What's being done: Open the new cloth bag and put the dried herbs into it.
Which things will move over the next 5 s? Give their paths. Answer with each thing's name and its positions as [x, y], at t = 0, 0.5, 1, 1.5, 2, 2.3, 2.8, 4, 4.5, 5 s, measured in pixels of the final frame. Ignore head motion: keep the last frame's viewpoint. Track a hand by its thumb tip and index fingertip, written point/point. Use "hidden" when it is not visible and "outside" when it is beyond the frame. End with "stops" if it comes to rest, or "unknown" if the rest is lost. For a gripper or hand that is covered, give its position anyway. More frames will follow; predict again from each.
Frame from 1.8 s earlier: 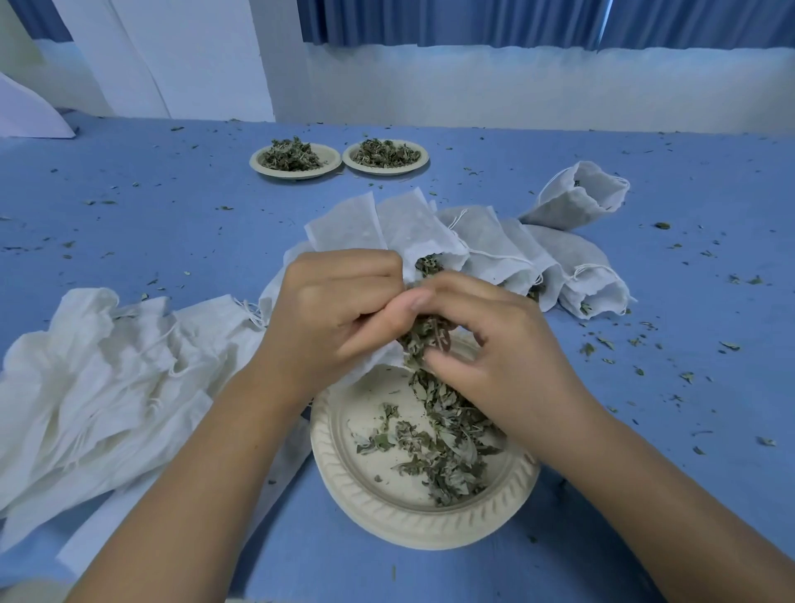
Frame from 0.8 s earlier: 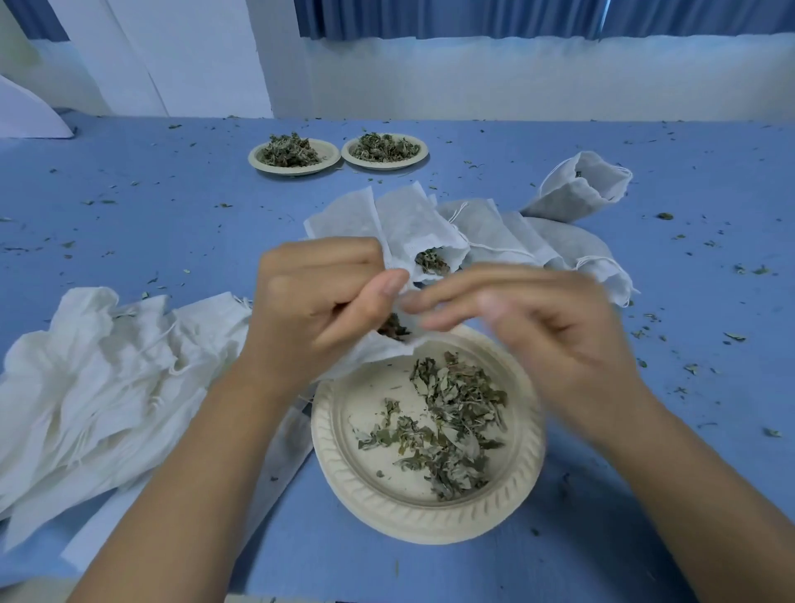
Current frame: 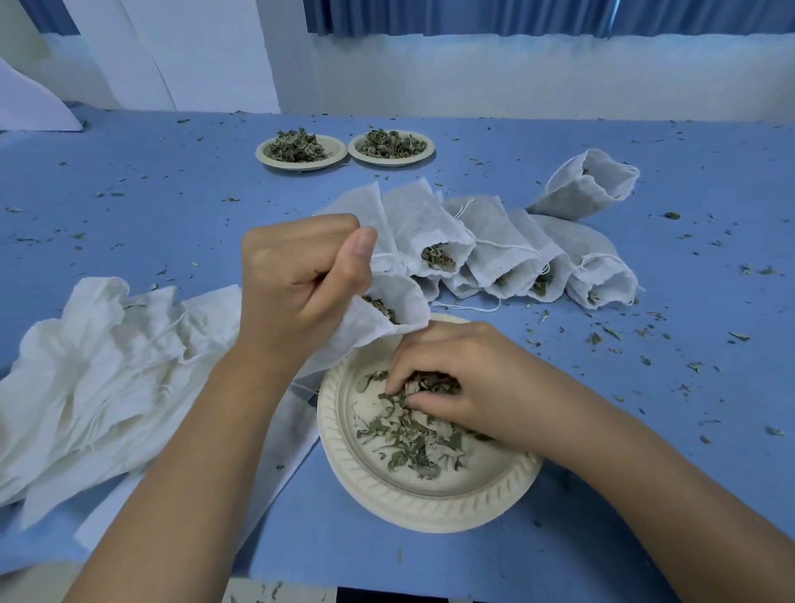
white cloth drawstring bag: [366, 321] [368, 321] [385, 338] [384, 338] [375, 330] [351, 299] [410, 328] [409, 322] [406, 311] [402, 308]
dried green herbs: [420, 410] [429, 386] [439, 318] [408, 322] [430, 416] [428, 406] [471, 335] [429, 416] [429, 416] [412, 432]
left hand: [362, 202]/[359, 296] [366, 205]/[362, 297] [409, 229]/[382, 316] [402, 219]/[381, 310] [392, 202]/[389, 297] [295, 178]/[336, 256] [435, 243]/[396, 294] [427, 229]/[407, 285] [385, 215]/[378, 288] [379, 211]/[373, 286]
right hand: [403, 400]/[384, 387] [427, 365]/[415, 348] [414, 329]/[410, 296] [400, 331]/[407, 306] [428, 311]/[431, 342] [426, 426]/[395, 376] [458, 340]/[453, 326] [479, 268]/[435, 296] [460, 281]/[472, 352] [425, 341]/[445, 433]

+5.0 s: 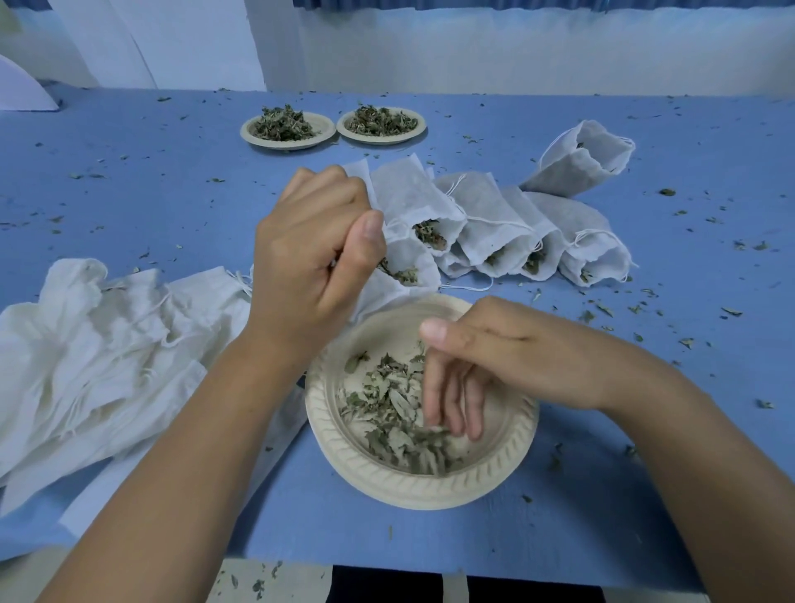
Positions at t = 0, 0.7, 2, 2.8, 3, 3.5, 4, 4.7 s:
white cloth drawstring bag: [388, 283] [389, 286] [388, 289] [382, 295] [390, 321] [381, 289] stops
dried green herbs: [400, 410] [397, 416] [442, 328] [404, 274] [389, 387] [389, 387] [389, 387] [383, 406]
left hand: [359, 179]/[359, 262] [368, 183]/[365, 263] [371, 188]/[367, 263] [366, 186]/[370, 263] [395, 205]/[382, 280] [364, 181]/[362, 259] [360, 183]/[359, 260] [364, 184]/[365, 262]
right hand: [412, 317]/[434, 412] [429, 418]/[397, 436] [445, 329]/[435, 305] [403, 309]/[396, 266] [385, 330]/[393, 341] [420, 291]/[453, 345] [426, 287]/[450, 386] [405, 453]/[379, 424]

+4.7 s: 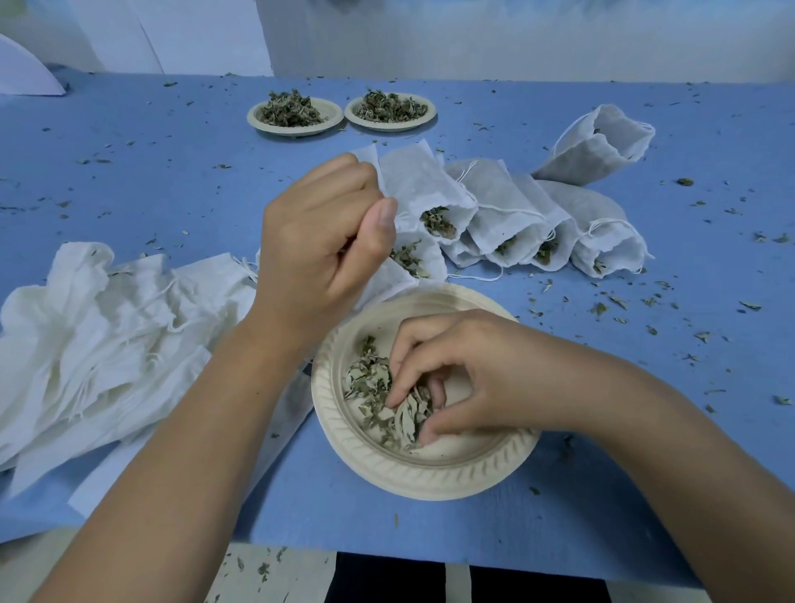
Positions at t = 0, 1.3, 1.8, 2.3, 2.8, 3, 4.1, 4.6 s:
white cloth drawstring bag: [395, 274] [406, 305] [396, 293] [396, 272] [398, 269] [398, 271] [400, 289] [403, 266]
dried green herbs: [391, 395] [380, 394] [380, 394] [378, 396] [392, 420] [403, 419] [422, 276] [429, 417]
left hand: [376, 165]/[375, 248] [422, 201]/[392, 270] [395, 186]/[385, 258] [384, 166]/[372, 248] [380, 180]/[372, 252] [377, 181]/[369, 253] [400, 179]/[391, 250] [376, 173]/[378, 246]
right hand: [413, 443]/[387, 413] [442, 276]/[410, 280] [436, 295]/[403, 289] [417, 372]/[361, 354] [391, 441]/[363, 422] [402, 418]/[384, 429] [431, 282]/[406, 264] [512, 221]/[500, 295]

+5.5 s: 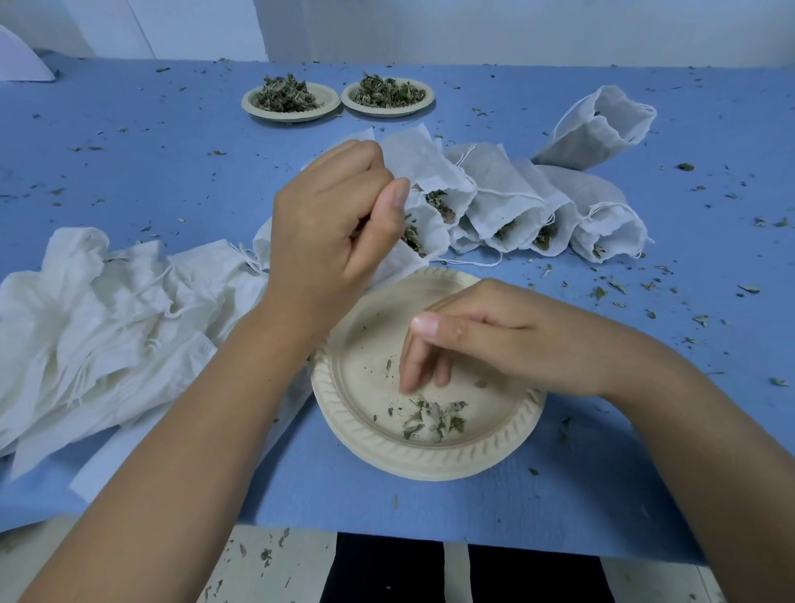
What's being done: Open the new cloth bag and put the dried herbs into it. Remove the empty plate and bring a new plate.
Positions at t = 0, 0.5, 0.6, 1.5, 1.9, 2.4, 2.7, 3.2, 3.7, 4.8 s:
white cloth drawstring bag: [402, 252] [405, 248] [406, 248] [405, 249] [402, 252] [399, 256] [404, 295] [537, 150] [554, 158] [552, 153]
dried green herbs: [431, 416] [428, 416] [419, 417] [388, 393] [404, 417] [425, 273] hidden hidden hidden hidden
left hand: [380, 155]/[381, 230] [380, 154]/[381, 228] [384, 158]/[381, 229] [380, 159]/[381, 230] [380, 157]/[381, 231] [380, 158]/[378, 231] [416, 167]/[403, 244] [570, 131]/[554, 89] [503, 119]/[535, 36] [377, 119]/[385, 93]
right hand: [407, 321]/[406, 379] [435, 260]/[453, 355] [413, 307]/[439, 408] [425, 368]/[410, 365] [408, 430]/[393, 429] [420, 288]/[424, 261] [416, 280]/[411, 308] [525, 197]/[508, 232] [573, 210]/[565, 216] [462, 149]/[474, 158]

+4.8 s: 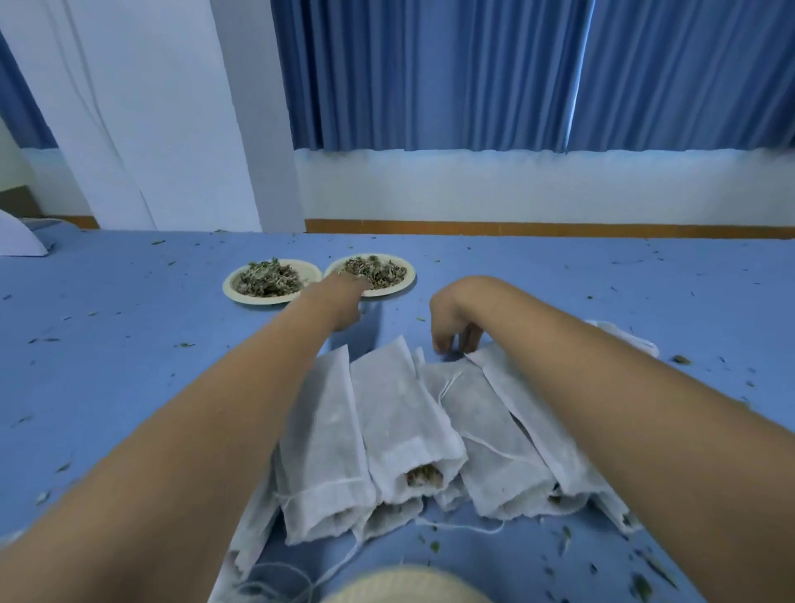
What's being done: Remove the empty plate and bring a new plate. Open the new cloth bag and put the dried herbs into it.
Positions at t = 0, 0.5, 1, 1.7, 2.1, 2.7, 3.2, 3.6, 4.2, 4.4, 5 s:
white cloth drawstring bag: outside outside outside outside outside outside outside outside [340, 602] outside outside
beige paper plate: [370, 276] [366, 279] [385, 300] outside outside outside stops
dried green herbs: [374, 271] [368, 273] [388, 294] outside outside outside stops
left hand: [357, 307]/[366, 280] [359, 302]/[359, 301] [332, 311]/[344, 313] outside outside outside [212, 522]/[260, 544] [324, 396]/[293, 463] [334, 403]/[331, 400] [410, 477]/[412, 462] [382, 472]/[396, 467]
right hand: [445, 350]/[458, 354] [448, 348]/[454, 351] [454, 259]/[456, 285] outside outside outside/[519, 583] outside [425, 462]/[377, 444] [453, 447]/[399, 424] [432, 467]/[386, 443] [408, 496]/[397, 497]

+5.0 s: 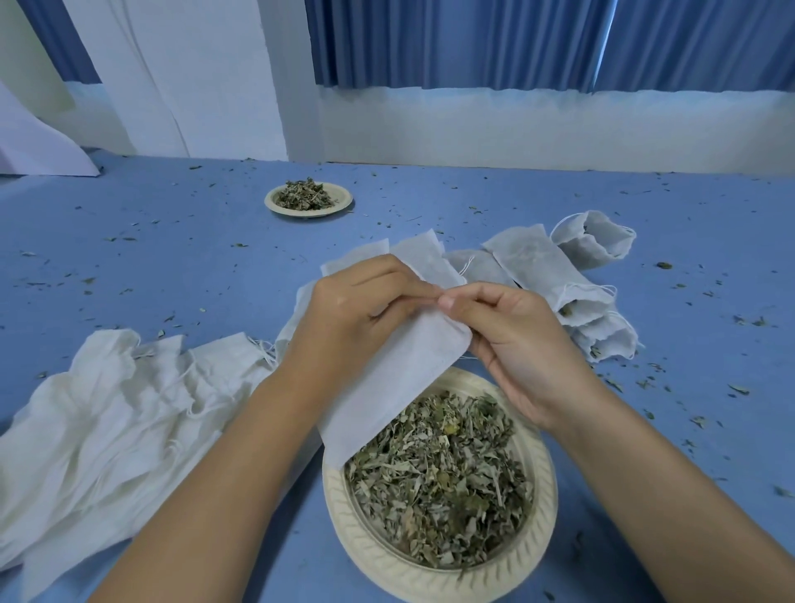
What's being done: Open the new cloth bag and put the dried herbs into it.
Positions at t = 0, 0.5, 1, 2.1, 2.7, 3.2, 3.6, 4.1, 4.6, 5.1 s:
white cloth drawstring bag: [391, 373] [358, 331] [341, 390] [344, 389] [347, 406] [347, 398] [334, 397] [335, 406] [349, 407] [351, 399]
dried green herbs: [440, 479] [440, 479] [422, 490] [431, 342] [449, 479] [449, 479] [441, 473] [459, 392] [442, 338] [442, 362]
left hand: [423, 288]/[432, 286] [364, 274]/[365, 277] [374, 305]/[385, 317] [378, 298]/[398, 319] [382, 297]/[408, 321] [375, 297]/[403, 319] [363, 303]/[389, 322] [374, 316]/[395, 333] [382, 315]/[402, 332] [382, 315]/[399, 334]
right hand: [440, 303]/[433, 304] [399, 343]/[404, 343] [371, 478]/[357, 456] [421, 372]/[424, 334] [430, 327]/[439, 390] [421, 339]/[425, 402] [412, 495]/[378, 441] [461, 376]/[461, 360] [450, 327]/[461, 313] [442, 364]/[424, 324]

